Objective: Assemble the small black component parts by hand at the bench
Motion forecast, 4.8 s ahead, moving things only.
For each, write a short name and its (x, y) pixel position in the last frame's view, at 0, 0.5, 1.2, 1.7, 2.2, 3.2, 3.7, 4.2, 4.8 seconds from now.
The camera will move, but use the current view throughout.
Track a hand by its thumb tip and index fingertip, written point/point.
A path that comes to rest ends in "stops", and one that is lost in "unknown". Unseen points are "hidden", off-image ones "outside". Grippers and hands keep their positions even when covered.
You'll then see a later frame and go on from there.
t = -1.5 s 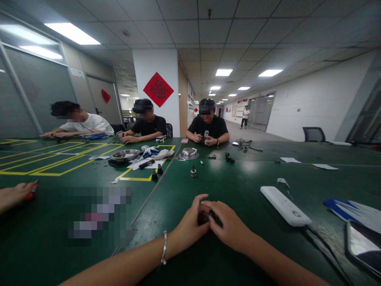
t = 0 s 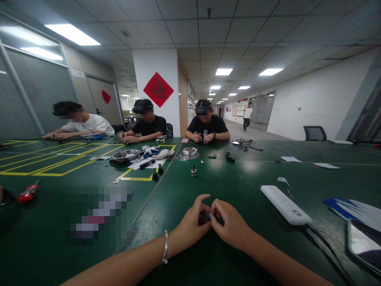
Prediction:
small black plastic component: (204, 218) (205, 218) (204, 215) (148, 189) (146, 185) (141, 176) stops
small black plastic component: (155, 176) (155, 176) (155, 176) (155, 176) (155, 176) (164, 177) (174, 186) (206, 219) (206, 213)
left hand: (212, 224)/(211, 198) (211, 226)/(211, 197) (209, 225)/(217, 207) (146, 190)/(149, 186) (146, 176)/(147, 163) (165, 178)/(164, 177) (177, 188)/(175, 183) (209, 233)/(211, 194) (204, 216)/(206, 197)
right hand: (216, 218)/(214, 218) (215, 222)/(209, 212) (212, 220)/(214, 213) (213, 215)/(210, 209) (213, 213)/(210, 203) (213, 221)/(206, 215) (213, 221)/(206, 214) (216, 221)/(207, 205) (215, 211)/(208, 208)

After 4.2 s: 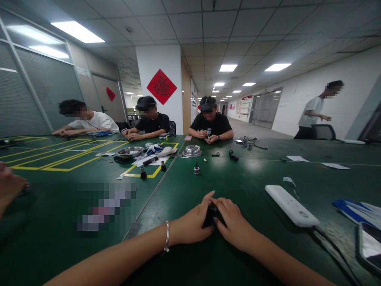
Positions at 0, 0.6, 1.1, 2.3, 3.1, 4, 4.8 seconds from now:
small black plastic component: (209, 218) (208, 211) (207, 212) (211, 211) hidden hidden (156, 173)
left hand: (211, 231)/(214, 192) (207, 213)/(208, 195) (211, 220)/(209, 189) (214, 219)/(219, 201) (160, 173)/(162, 169) (166, 163)/(165, 160) (169, 169)/(172, 164)
right hand: (218, 219)/(210, 202) (218, 209)/(211, 206) (217, 211)/(211, 199) (224, 200)/(221, 193) (218, 212)/(211, 206) (219, 217)/(211, 211) (217, 219)/(209, 214)

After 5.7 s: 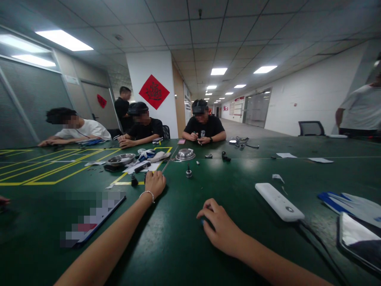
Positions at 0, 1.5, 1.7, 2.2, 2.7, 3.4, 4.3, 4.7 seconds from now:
right hand: (206, 224)/(197, 219) (206, 226)/(196, 221) (207, 226)/(196, 221) (208, 226)/(195, 222) (207, 226)/(195, 221) (209, 223)/(199, 214) (213, 218)/(205, 213) (210, 218)/(204, 204)

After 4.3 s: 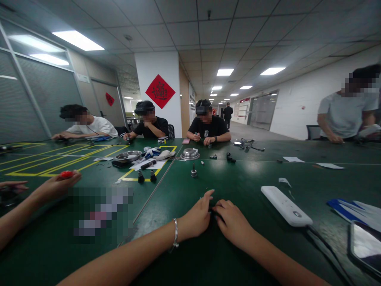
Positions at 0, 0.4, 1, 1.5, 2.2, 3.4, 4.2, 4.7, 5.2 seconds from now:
small black plastic component: (211, 210) (209, 205) (205, 198) (208, 204) (212, 210) (212, 209) (213, 210) (214, 209) (191, 191)
left hand: (207, 215)/(214, 192) (208, 206)/(213, 192) (207, 202)/(209, 191) (213, 209)/(212, 189) (218, 219)/(215, 192) (218, 219)/(216, 195) (218, 212)/(222, 207) (217, 212)/(219, 209) (191, 188)/(193, 185)
right hand: (219, 217)/(211, 212) (216, 217)/(210, 203) (231, 218)/(234, 211) (221, 202)/(218, 195) (217, 210)/(211, 206) (217, 213)/(214, 207) (224, 201)/(220, 190) (223, 201)/(219, 191) (220, 206)/(214, 197)

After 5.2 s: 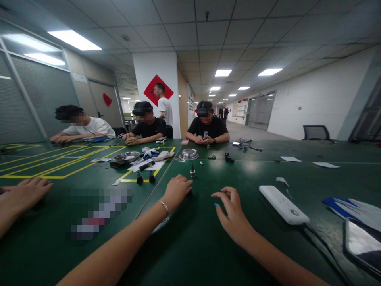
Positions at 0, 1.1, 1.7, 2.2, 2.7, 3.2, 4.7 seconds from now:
small black plastic component: (152, 179) (152, 179) (154, 181) hidden hidden hidden (201, 209)
small black plastic component: (190, 191) hidden hidden (144, 180) stops
left hand: (190, 189)/(193, 185) (147, 177)/(146, 173) (154, 177)/(156, 173) (162, 182)/(166, 182) (181, 188)/(181, 176) (187, 183)/(187, 175) (202, 219)/(209, 201)
right hand: (219, 205)/(213, 197) (217, 211)/(210, 203) (217, 211)/(210, 205) (217, 212)/(209, 206) (216, 214)/(209, 208) (215, 214)/(208, 208) (215, 220)/(207, 206)

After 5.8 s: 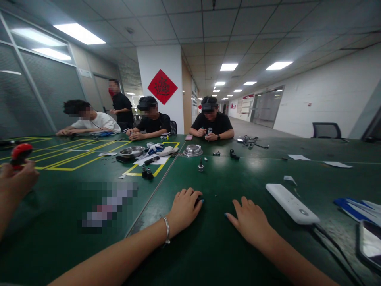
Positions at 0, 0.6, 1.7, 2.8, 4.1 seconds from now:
small black plastic component: hidden (207, 212) (208, 212) (208, 214) (173, 170)
left hand: (201, 201)/(202, 196) (210, 221)/(215, 201) (212, 221)/(215, 198) (213, 224)/(217, 199) (174, 171)/(176, 167)
right hand: (228, 213)/(231, 203) (220, 211)/(214, 205) (225, 199)/(215, 191) (217, 213)/(209, 209) (222, 205)/(218, 194)

